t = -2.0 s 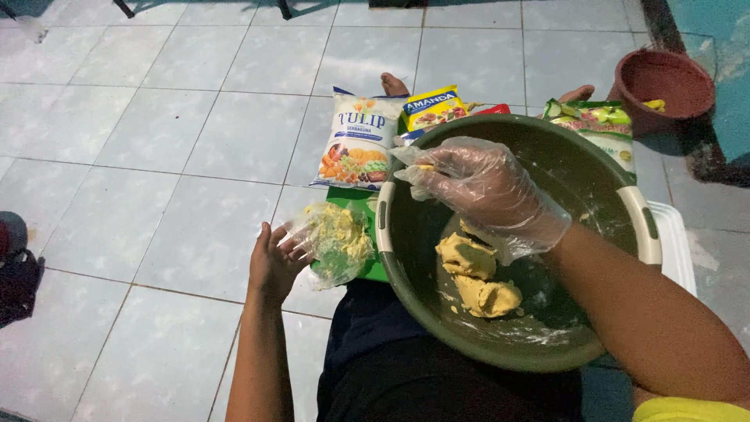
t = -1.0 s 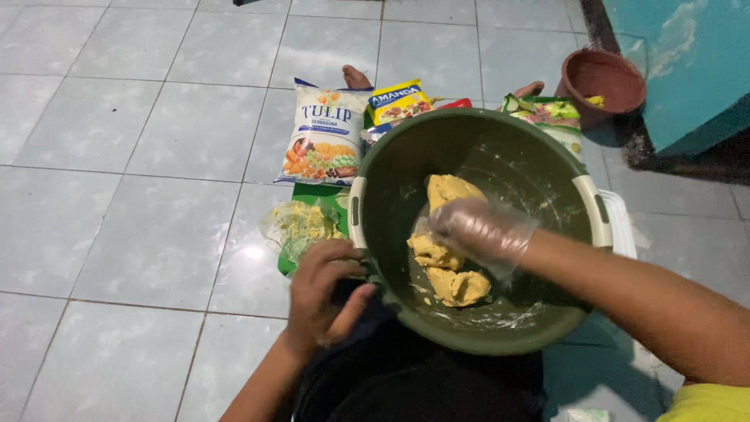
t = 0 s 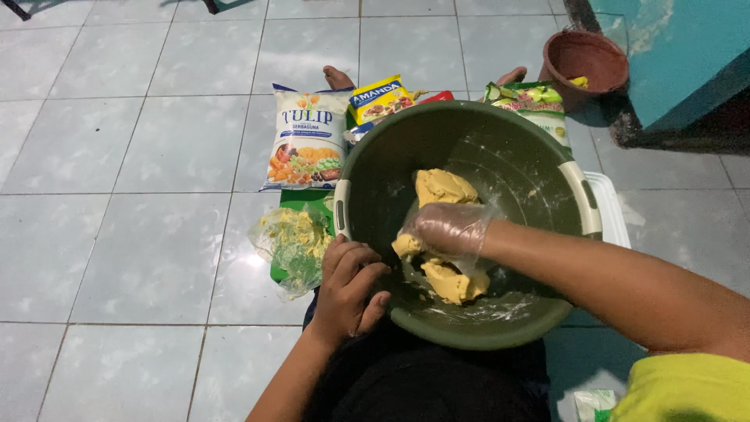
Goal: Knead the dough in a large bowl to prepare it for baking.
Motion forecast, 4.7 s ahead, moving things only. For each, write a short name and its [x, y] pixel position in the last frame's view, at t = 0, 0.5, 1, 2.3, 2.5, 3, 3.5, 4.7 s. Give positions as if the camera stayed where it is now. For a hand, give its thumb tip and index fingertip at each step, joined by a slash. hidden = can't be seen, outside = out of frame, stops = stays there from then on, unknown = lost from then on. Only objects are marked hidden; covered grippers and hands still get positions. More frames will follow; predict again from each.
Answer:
lump of yellow dough: [441, 263] [449, 258] [454, 262] [441, 262] [437, 260] [422, 257] [425, 259] [429, 257]
right hand: [416, 254]/[414, 235] [471, 261]/[444, 228] [466, 260]/[437, 230] [460, 257]/[475, 249] [445, 267]/[450, 249] [440, 307]/[407, 233] [442, 269]/[429, 255] [460, 265]/[469, 265]

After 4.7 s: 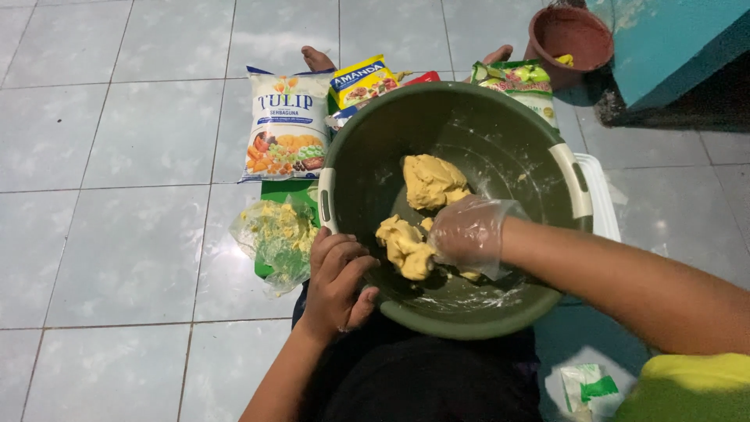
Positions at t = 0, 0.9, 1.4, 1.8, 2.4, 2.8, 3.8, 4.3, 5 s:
lump of yellow dough: [415, 246] [411, 252] [439, 237] [452, 239] [427, 245] [427, 245] [453, 251] [431, 238] [417, 245]
right hand: [447, 253]/[456, 253] [396, 263]/[374, 236] [446, 268]/[415, 227] [465, 270]/[449, 220] [428, 263]/[426, 238] [422, 267]/[421, 234] [488, 285]/[479, 242] [450, 291]/[454, 250] [415, 289]/[434, 253]

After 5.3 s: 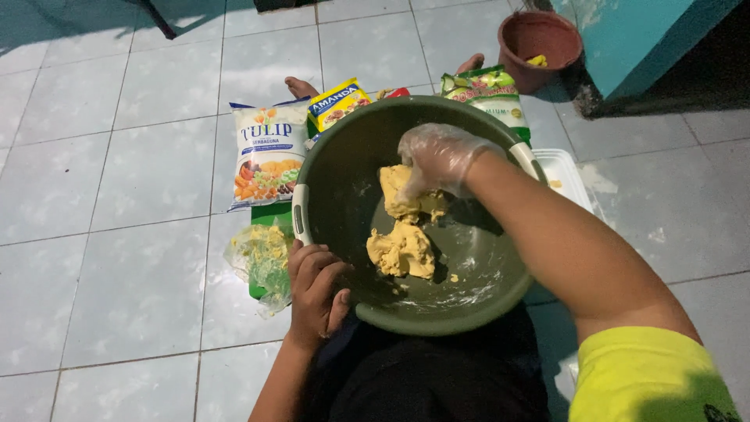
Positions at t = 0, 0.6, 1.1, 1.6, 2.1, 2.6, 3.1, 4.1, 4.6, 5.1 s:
lump of yellow dough: [401, 251] [401, 251] [401, 251] [388, 250] [409, 230] [424, 238] [403, 245] [405, 242] [412, 240] [444, 253]
rounded lump of yellow dough: [409, 192] [392, 198] [395, 171] [414, 164] stops
left hand: [347, 293]/[351, 267] [350, 293]/[353, 271] [345, 297]/[343, 284] [348, 295]/[346, 281] [350, 295]/[346, 282] [352, 295]/[344, 285] [353, 292]/[346, 283] stops
right hand: [400, 198]/[407, 169] [412, 218]/[384, 188] [409, 173]/[382, 145] [375, 280]/[377, 243] [411, 238]/[400, 214] [461, 249]/[458, 239] [421, 255]/[432, 238] [379, 266]/[394, 233] [419, 268]/[396, 236] [456, 246]/[461, 239]

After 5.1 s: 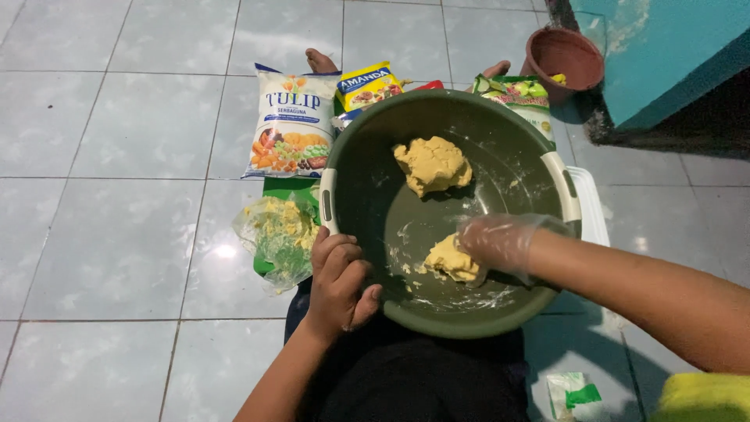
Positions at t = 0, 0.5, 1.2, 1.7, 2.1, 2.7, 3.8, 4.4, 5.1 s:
large green plastic basin: [450, 213] [454, 216] [460, 216] [459, 216] [463, 216] stops
lump of yellow dough: [454, 258] [431, 261] [436, 261] [414, 261] [416, 263] [407, 260] [435, 251] [415, 274] [424, 264]
right hand: [467, 253]/[473, 247] [450, 262]/[461, 252] [431, 256]/[464, 256] [419, 273]/[418, 256] [396, 258]/[407, 259] [378, 278]/[386, 261] [408, 250]/[416, 228] [432, 304]/[428, 265] [436, 272]/[428, 247]

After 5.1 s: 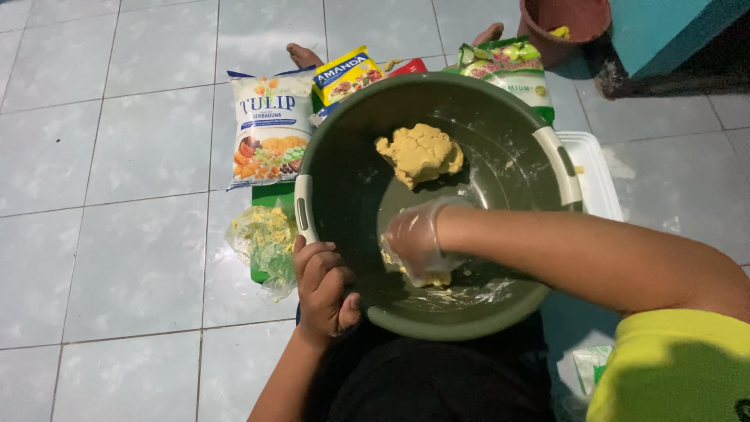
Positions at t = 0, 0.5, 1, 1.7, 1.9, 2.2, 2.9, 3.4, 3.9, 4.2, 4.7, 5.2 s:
lump of yellow dough: [414, 258] [383, 223] [384, 259] [388, 251] [392, 252] [389, 262] [399, 240] [410, 234] [412, 236] [409, 229] [416, 229] [398, 227]
right hand: [427, 264]/[418, 238] [384, 234]/[364, 201] [391, 279]/[365, 243] [369, 237]/[377, 223] [376, 268]/[369, 224] [389, 285]/[389, 253] [383, 221]/[399, 222] [391, 231]/[411, 228] [393, 241]/[409, 232] [406, 219]/[428, 217] [422, 213]/[432, 225] [412, 236]/[431, 227]

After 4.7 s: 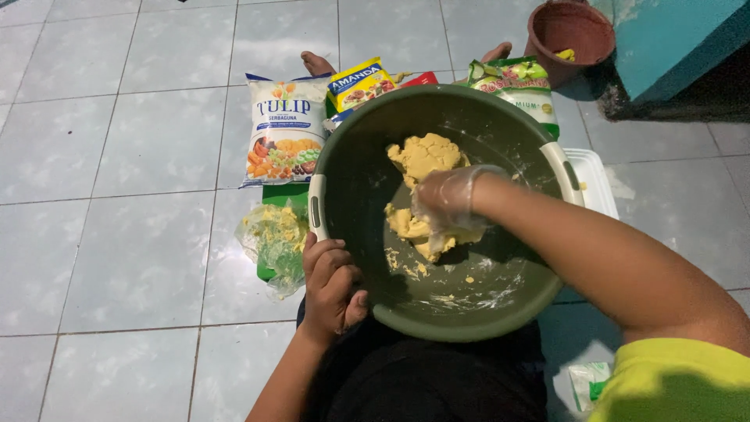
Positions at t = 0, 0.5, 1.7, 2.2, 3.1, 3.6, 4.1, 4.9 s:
large green plastic basin: [446, 213] [446, 212] [449, 212] [449, 214] [453, 211] [453, 211] [455, 214] [462, 203]
lump of yellow dough: [429, 230] [409, 228] [413, 230] [432, 232] [408, 239] [408, 239] [408, 239] [385, 240]
left hand: [365, 295]/[359, 284] [368, 297]/[360, 284] [370, 296]/[362, 284] [372, 294]/[363, 284] [504, 228]/[483, 231] [519, 252]/[503, 251] [402, 112]/[376, 114] [391, 101]/[381, 93]
right hand: [433, 216]/[443, 228] [421, 239]/[441, 231] [417, 239]/[430, 227] [399, 212]/[393, 200] [489, 69]/[433, 64] [468, 80]/[392, 84] [478, 266]/[472, 209] [391, 253]/[391, 206]

